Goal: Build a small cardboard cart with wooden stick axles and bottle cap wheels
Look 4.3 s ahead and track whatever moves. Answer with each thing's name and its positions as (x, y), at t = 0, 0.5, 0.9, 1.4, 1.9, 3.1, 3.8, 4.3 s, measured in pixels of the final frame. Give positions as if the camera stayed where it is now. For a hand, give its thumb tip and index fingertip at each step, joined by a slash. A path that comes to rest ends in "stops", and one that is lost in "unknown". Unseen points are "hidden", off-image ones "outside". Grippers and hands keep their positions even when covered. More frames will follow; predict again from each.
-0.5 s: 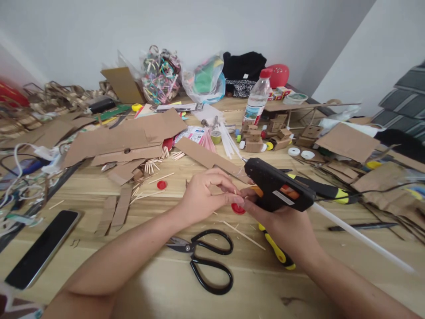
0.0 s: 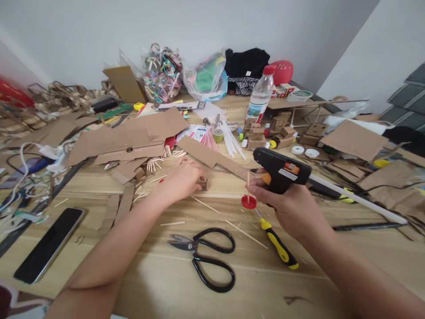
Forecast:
black hot glue gun: (282, 170) (265, 178) (264, 181) (261, 181) (257, 183) (274, 171) (267, 174) (268, 179)
red bottle cap wheel on wooden stick axle: (248, 200) (244, 216) (242, 220) (243, 224) (250, 224) (229, 172) (213, 153) (220, 160)
small cardboard axle bracket: (202, 184) (217, 173) (224, 178) (227, 180) (232, 187) (225, 180) (219, 169) (229, 175)
left hand: (196, 186)/(201, 184) (208, 168)/(211, 177) (217, 169)/(223, 177) (227, 176)/(224, 182) (229, 187)/(227, 191) (236, 183)/(224, 181) (225, 166)/(215, 166) (237, 173)/(224, 171)
right hand: (243, 184)/(258, 177) (237, 197)/(242, 189) (236, 199)/(243, 189) (233, 202)/(239, 192) (234, 202)/(243, 196) (254, 178)/(260, 182) (238, 187)/(247, 192) (234, 193)/(240, 195)

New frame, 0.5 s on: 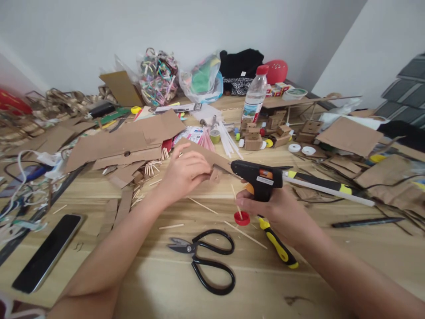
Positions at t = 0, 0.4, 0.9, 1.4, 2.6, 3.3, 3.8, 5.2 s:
black hot glue gun: (260, 178) (260, 180) (257, 181) (253, 183) (269, 171) (262, 174) (264, 179) (265, 178)
red bottle cap wheel on wooden stick axle: (241, 216) (239, 221) (240, 225) (247, 224) (225, 173) (209, 154) (215, 161) (218, 164)
small cardboard axle bracket: (214, 175) (221, 179) (223, 181) (229, 188) (222, 181) (215, 170) (225, 176) (227, 180)
left hand: (204, 170)/(208, 178) (213, 170)/(219, 178) (222, 177)/(220, 183) (225, 188)/(223, 192) (232, 183)/(220, 182) (220, 167)/(211, 168) (232, 174)/(220, 172) (237, 178)/(224, 176)
right hand: (234, 198)/(239, 189) (232, 200)/(240, 190) (230, 203)/(235, 193) (231, 203)/(240, 196) (250, 179)/(256, 182) (234, 188)/(243, 193) (230, 193)/(237, 195) (230, 193)/(242, 198)

